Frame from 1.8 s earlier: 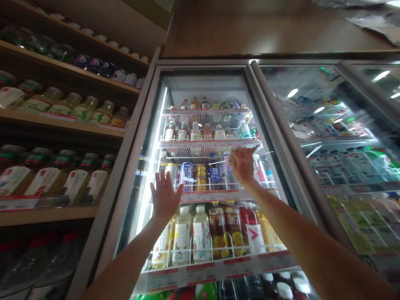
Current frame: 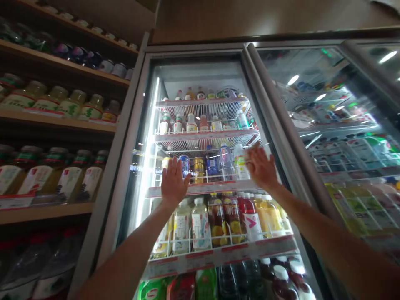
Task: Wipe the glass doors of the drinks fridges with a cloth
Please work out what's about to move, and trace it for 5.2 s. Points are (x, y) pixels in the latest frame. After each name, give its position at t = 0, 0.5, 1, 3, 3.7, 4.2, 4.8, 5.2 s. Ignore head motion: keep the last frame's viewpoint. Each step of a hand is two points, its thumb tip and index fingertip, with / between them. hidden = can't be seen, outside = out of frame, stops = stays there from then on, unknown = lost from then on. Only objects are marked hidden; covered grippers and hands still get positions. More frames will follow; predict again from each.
small beige wiping cloth: (252, 155) (210, 162) (155, 155) (149, 172) (189, 168) (192, 178) (226, 186) (186, 180)
left hand: (189, 172)/(181, 160) (216, 176)/(212, 160) (167, 153)/(162, 145) (162, 172)/(158, 160) (195, 178)/(193, 162) (197, 187)/(196, 171) (222, 201)/(229, 187) (192, 193)/(191, 178)
right hand: (243, 164)/(242, 151) (214, 184)/(211, 163) (243, 173)/(243, 160) (247, 173)/(246, 161) (247, 174)/(246, 161) (248, 175)/(247, 163) stops

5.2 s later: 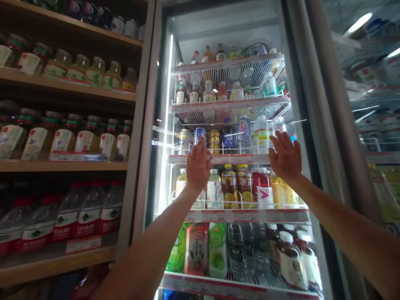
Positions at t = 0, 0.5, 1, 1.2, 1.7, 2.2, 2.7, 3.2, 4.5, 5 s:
small beige wiping cloth: (202, 148) (213, 154) (222, 157) (208, 160) (204, 162) (221, 172) (198, 160) (188, 152) (213, 158) (196, 153)
left hand: (208, 161)/(207, 146) (216, 168)/(217, 153) (224, 171)/(227, 156) (209, 170)/(213, 156) (206, 177)/(209, 164) (216, 186)/(224, 174) (204, 172)/(204, 158) (199, 164)/(197, 147) (213, 171)/(216, 156) (204, 168)/(205, 154)

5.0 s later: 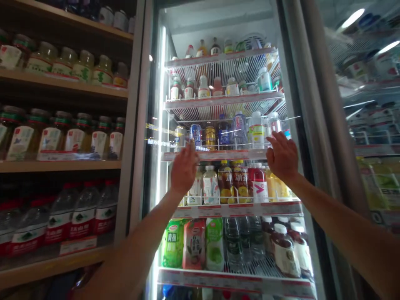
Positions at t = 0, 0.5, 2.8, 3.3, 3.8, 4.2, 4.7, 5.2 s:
small beige wiping cloth: (190, 150) (188, 148) (299, 232) (258, 224) (252, 201) (236, 225) (281, 198) (318, 220)
left hand: (199, 165)/(200, 150) (198, 162)/(198, 148) (212, 234)/(206, 212) (210, 232)/(207, 213) (209, 239)/(209, 219) (211, 247)/(211, 227) (217, 261)/(215, 237) (232, 274)/(233, 250)
right hand: (269, 149)/(265, 138) (269, 150)/(266, 139) (290, 242)/(281, 223) (266, 235)/(248, 224) (256, 225)/(242, 212) (244, 238)/(230, 231) (283, 227)/(272, 214) (309, 247)/(305, 230)

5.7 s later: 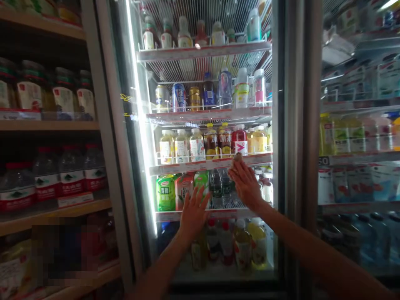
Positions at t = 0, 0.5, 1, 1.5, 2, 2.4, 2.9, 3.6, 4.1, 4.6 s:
small beige wiping cloth: (237, 164) (216, 182) (204, 202) (207, 201) (226, 191) (229, 184) (237, 180) (255, 171) (225, 186) (228, 180)
left hand: (208, 211)/(209, 194) (196, 214)/(195, 198) (184, 210)/(181, 193) (187, 204)/(181, 188) (191, 205)/(181, 190) (206, 206)/(199, 188) (208, 205)/(201, 188) (209, 196)/(202, 178) stops
right hand: (237, 190)/(227, 181) (220, 202)/(210, 195) (208, 210)/(198, 203) (215, 211)/(204, 204) (228, 203)/(220, 192) (236, 197)/(228, 186) (239, 193)/(233, 182) (248, 186)/(246, 173) (235, 197)/(226, 186) (233, 191)/(227, 179)

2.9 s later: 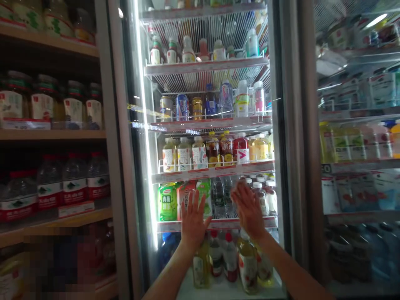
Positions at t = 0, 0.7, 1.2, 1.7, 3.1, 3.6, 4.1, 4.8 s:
small beige wiping cloth: (241, 187) (259, 178) (229, 193) (232, 187) (257, 178) (240, 177) (233, 178) (190, 184)
left hand: (211, 213)/(204, 195) (212, 204)/(205, 185) (212, 203)/(207, 184) (211, 205)/(206, 186) (202, 208)/(195, 189) (201, 208)/(195, 189) (233, 194)/(234, 180) (194, 197)/(193, 183)
right hand: (243, 201)/(236, 189) (252, 194)/(249, 181) (239, 205)/(230, 193) (237, 199)/(230, 186) (242, 194)/(240, 180) (231, 195)/(228, 180) (240, 196)/(243, 180) (231, 194)/(232, 179)

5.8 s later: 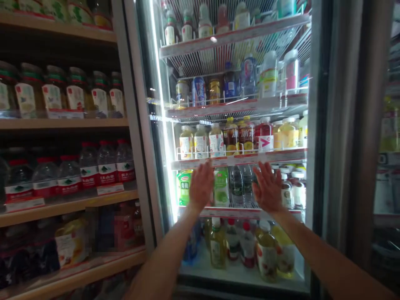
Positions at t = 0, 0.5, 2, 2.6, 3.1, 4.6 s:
small beige wiping cloth: (206, 170) (197, 165) (194, 158) (236, 182) (233, 179) (304, 168)
left hand: (210, 179)/(211, 168) (208, 177)/(207, 165) (209, 171)/(205, 157) (228, 186)/(236, 177) (226, 185)/(235, 176) (218, 188)/(206, 166)
right hand: (253, 182)/(254, 167) (253, 182)/(255, 166) (253, 181)/(254, 166) (254, 182)/(255, 166) (254, 182)/(254, 167) (285, 176)/(285, 164)

